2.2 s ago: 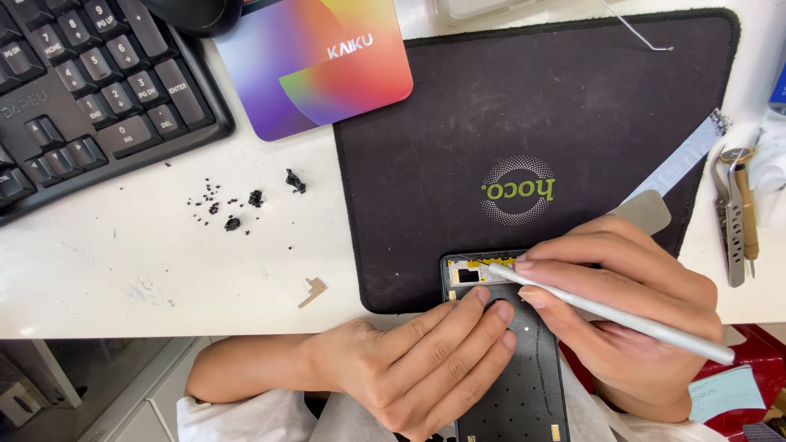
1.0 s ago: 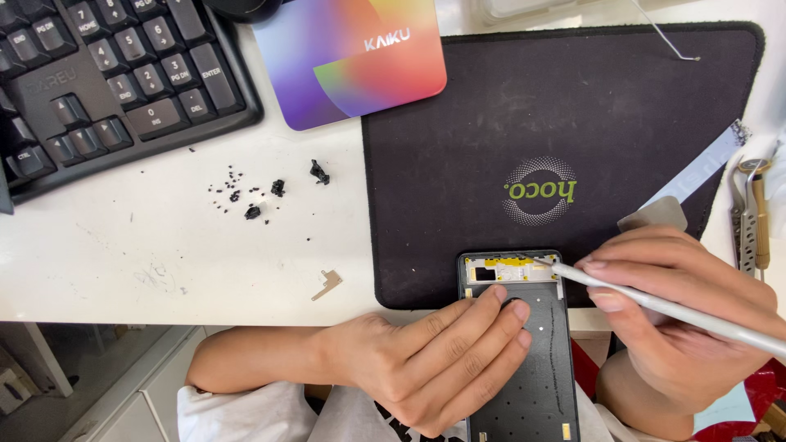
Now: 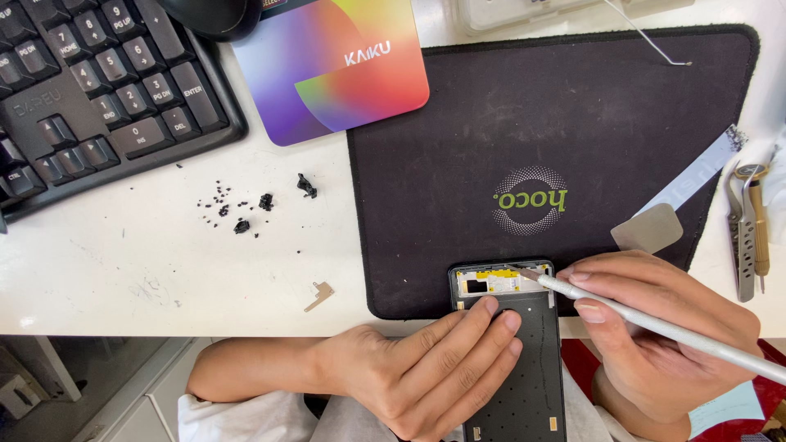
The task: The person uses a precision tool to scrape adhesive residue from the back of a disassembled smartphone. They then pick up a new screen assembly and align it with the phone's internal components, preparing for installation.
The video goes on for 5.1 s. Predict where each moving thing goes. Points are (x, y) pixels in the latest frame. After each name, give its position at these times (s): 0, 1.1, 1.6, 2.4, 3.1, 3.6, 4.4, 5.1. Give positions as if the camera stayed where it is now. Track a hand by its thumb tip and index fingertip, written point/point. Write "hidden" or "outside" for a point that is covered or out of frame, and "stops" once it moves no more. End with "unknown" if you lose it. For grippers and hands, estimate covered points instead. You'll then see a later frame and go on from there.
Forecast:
disassembled smartphone body: (522, 362) (504, 343) (503, 344) (503, 340) (476, 404) (454, 426) (436, 433) (447, 434)
silver precision knife: (657, 324) (636, 332) (631, 333) (611, 335) (632, 337) (717, 439) outside outside
left hand: (472, 361)/(500, 330) (463, 321)/(470, 293) (467, 321)/(470, 293) (453, 316)/(475, 299) (455, 372)/(492, 341) outside/(493, 418) outside/(443, 328) outside/(470, 308)
right hand: (577, 277)/(592, 265) (560, 290)/(577, 268) (557, 292)/(574, 268) (539, 300)/(559, 274) (552, 324)/(570, 307) (589, 434)/(631, 430) outside outside

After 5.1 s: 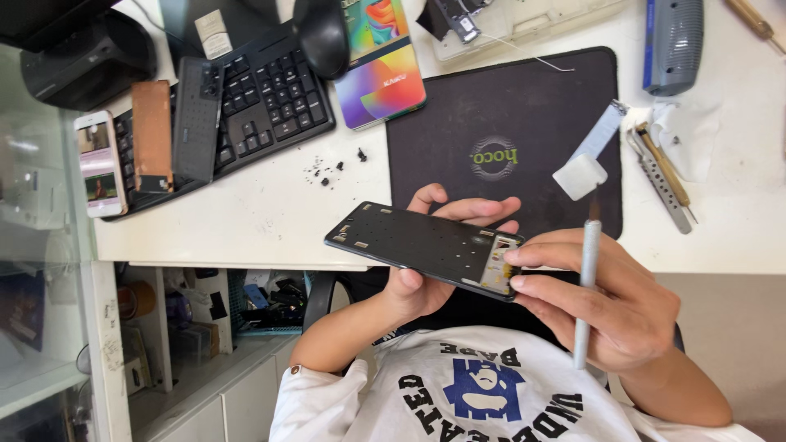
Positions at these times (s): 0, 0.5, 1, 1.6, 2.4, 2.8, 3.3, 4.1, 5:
disassembled smartphone body: (425, 250) (470, 251) (476, 251) (474, 248) (449, 256) (451, 257) (447, 259) (459, 260) (461, 260)
silver precision knife: (587, 282) (649, 272) (639, 268) (641, 271) (621, 294) (620, 301) (625, 299) (619, 307) (609, 306)
left hand: (410, 274)/(447, 190) (483, 285)/(457, 201) (511, 285)/(461, 211) (501, 279)/(459, 204) (434, 272)/(476, 194) (404, 260)/(487, 191) (386, 247)/(496, 192) (391, 249)/(509, 200) (395, 252)/(514, 204)
right hand: (508, 293)/(522, 271) (568, 268)/(583, 247) (567, 265)/(576, 246) (555, 261)/(575, 247) (527, 300)/(553, 278) (516, 308)/(547, 281) (522, 314)/(554, 282) (529, 320)/(544, 295) (548, 328)/(538, 293)

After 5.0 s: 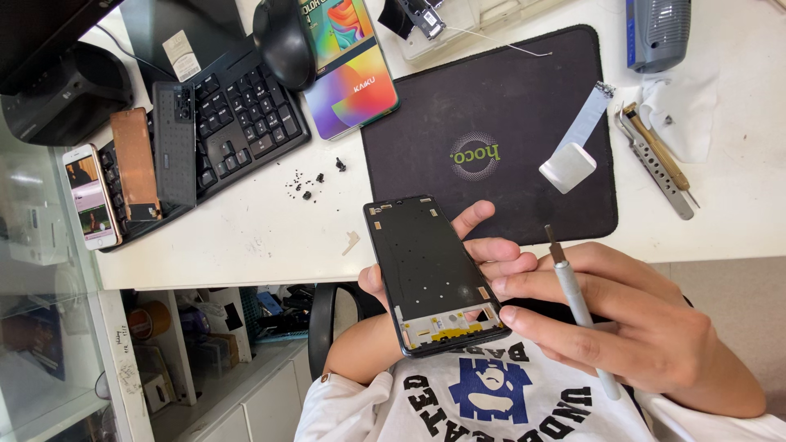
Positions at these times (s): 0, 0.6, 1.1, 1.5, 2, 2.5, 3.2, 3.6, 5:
disassembled smartphone body: (432, 274) (439, 270) (449, 265) (452, 265) (440, 267) (413, 286) (414, 250) (419, 250) (397, 268)
silver precision knife: (580, 313) (564, 318) (576, 303) (580, 304) (576, 306) (561, 335) (587, 300) (525, 186) (453, 219)
colorful KAIKU screen box: (339, 61) (339, 61) (339, 61) (339, 61) (339, 61) (339, 61) (339, 61) (339, 61) (321, 57)
black computer mouse: (285, 42) (285, 42) (285, 42) (285, 42) (285, 42) (285, 42) (285, 42) (285, 42) (209, 34)
left hand: (368, 270)/(488, 206) (363, 263)/(494, 215) (377, 262)/(494, 211) (378, 261)/(495, 211) (370, 262)/(493, 220) (378, 280)/(483, 193) (422, 202)/(477, 197) (466, 212)/(426, 198) (253, 42)/(187, 4)
right hand: (522, 339)/(504, 305) (531, 347)/(508, 318) (528, 333)/(513, 301) (525, 329)/(517, 301) (546, 341)/(519, 305) (522, 334)/(502, 309) (548, 247)/(546, 230) (571, 170)/(537, 112) (325, 134)/(315, 37)

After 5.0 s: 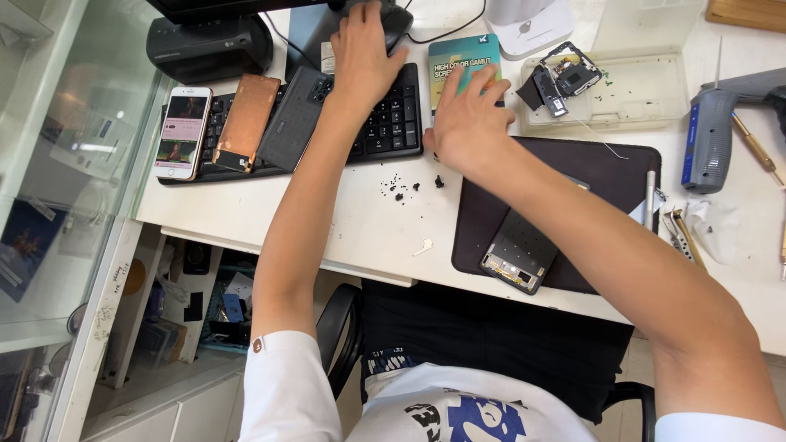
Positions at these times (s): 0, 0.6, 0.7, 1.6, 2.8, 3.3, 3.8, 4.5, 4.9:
colorful KAIKU screen box: (464, 80) (445, 140) (447, 146) (403, 87) (341, 93) (361, 82) (361, 83) (380, 84) (383, 79)
box lid with white interior: hidden hidden hidden (459, 90) (392, 142) hidden hidden hidden hidden
new screen assembly with copper backing: hidden hidden hidden hidden (343, 93) (359, 81) (361, 84) (388, 82) (390, 76)
clear plastic screen sleeve: hidden hidden hidden hidden (339, 90) (356, 77) (358, 80) (388, 82) (390, 76)
black foam insert with white card: hidden hidden hidden (383, 89) (441, 74) (426, 44) stops
black computer mouse: (387, 25) (372, 35) (372, 35) (372, 35) (372, 35) hidden hidden hidden hidden
left hand: (403, 48)/outside (429, 139)/(434, 84) (426, 156)/(419, 67) (358, 71)/(409, 71) (286, 81)/(313, 66) (322, 83)/(345, 68) (336, 82)/(354, 62) (352, 67)/(369, 41) (363, 67)/(380, 49)
right hand: (429, 139)/(465, 65) (444, 191)/(462, 80) (450, 203)/(449, 93) (462, 76)/(464, 31) (494, 56)/(492, 26) (397, 115)/(404, 74) (392, 133)/(422, 92) (403, 139)/(431, 104) (410, 138)/(425, 100)

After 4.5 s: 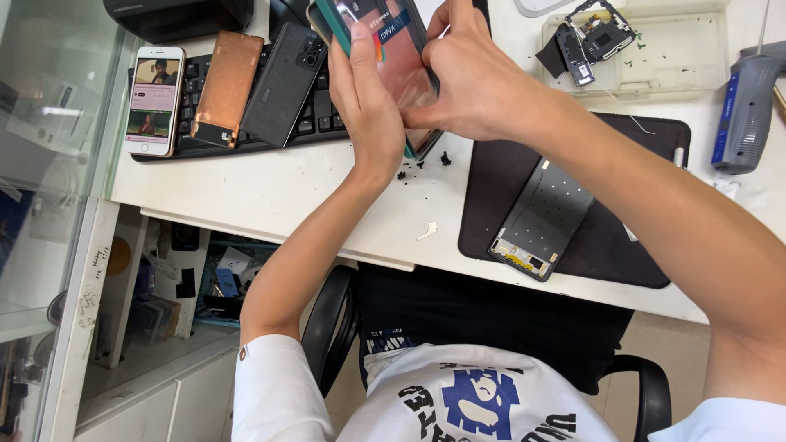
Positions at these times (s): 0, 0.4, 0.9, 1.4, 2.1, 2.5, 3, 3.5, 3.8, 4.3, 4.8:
disassembled smartphone body: (544, 219) (544, 219) (544, 219) (544, 219) (544, 219) (544, 219) (544, 219) (544, 219) (544, 219) (544, 219) (560, 196)
colorful KAIKU screen box: (383, 61) (385, 56) (400, 69) (401, 58) (484, 44) stops
box lid with white interior: hidden hidden (430, 141) (391, 130) (391, 33) stops
new screen assembly with copper backing: (393, 59) (395, 53) (453, 50) (486, 42) (492, 113) (504, 66) (514, 153) (527, 161) (576, 116) (687, 121) (733, 228)
clear plastic screen sleeve: (393, 59) (394, 52) (452, 52) (482, 46) (493, 112) (506, 73) (516, 154) (525, 170) (489, 205) (424, 66) (436, 74)
left hand: (356, 40)/(374, 12) (367, 41)/(386, 22) (346, 39)/(369, 41) (364, 25)/(348, 1) (428, 125)/(458, 58) (464, 92)/(459, 86) (477, 152)/(495, 151) (479, 186)/(491, 176) (457, 205)/(469, 196) (393, 43)/outside (576, 247)/(526, 158)
right hand: (406, 123)/(436, 86) (414, 123)/(430, 82) (467, 55)/(479, 51) (520, 33)/(506, 5) (534, 99)/(506, 94) (611, 3)/(602, 7) (581, 68)/(559, 72) (576, 110)/(561, 107) (665, 45)/(649, 34) outside outside

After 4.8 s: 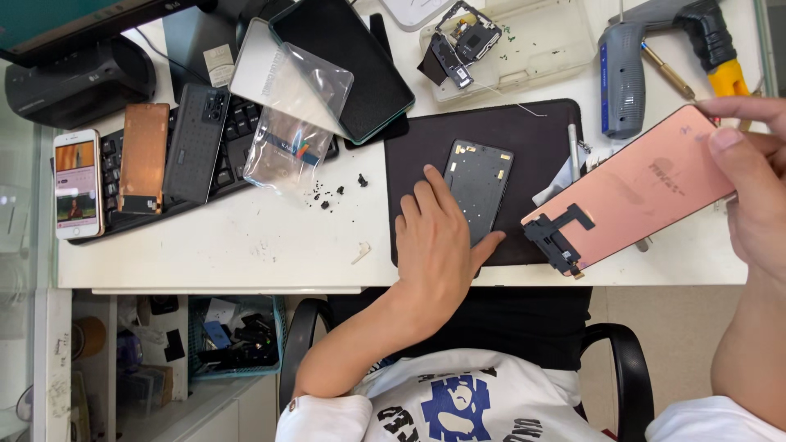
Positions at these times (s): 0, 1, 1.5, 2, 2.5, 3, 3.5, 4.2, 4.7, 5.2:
disassembled smartphone body: (473, 196) (479, 186) (410, 202) (423, 202) (434, 181) (421, 176) (434, 171) (447, 178) stops
new screen assembly with copper backing: (632, 190) (604, 197) (556, 161) (573, 151) (589, 170) (549, 166) (524, 178) (521, 172) stops
left hand: (499, 241)/(428, 170) (489, 236)/(430, 150) (405, 210)/(435, 157) (418, 228)/(451, 177) (450, 237)/(433, 158) (440, 236)/(392, 153) (450, 230)/(419, 161) (463, 248)/(419, 166) stops
right hand: (718, 134)/(714, 113) (695, 164)/(694, 127) (579, 109)/(592, 64) (561, 151)/(565, 68) (564, 217)/(551, 130) (554, 169)/(547, 151) (510, 210)/(519, 153) (494, 207)/(518, 145) stops

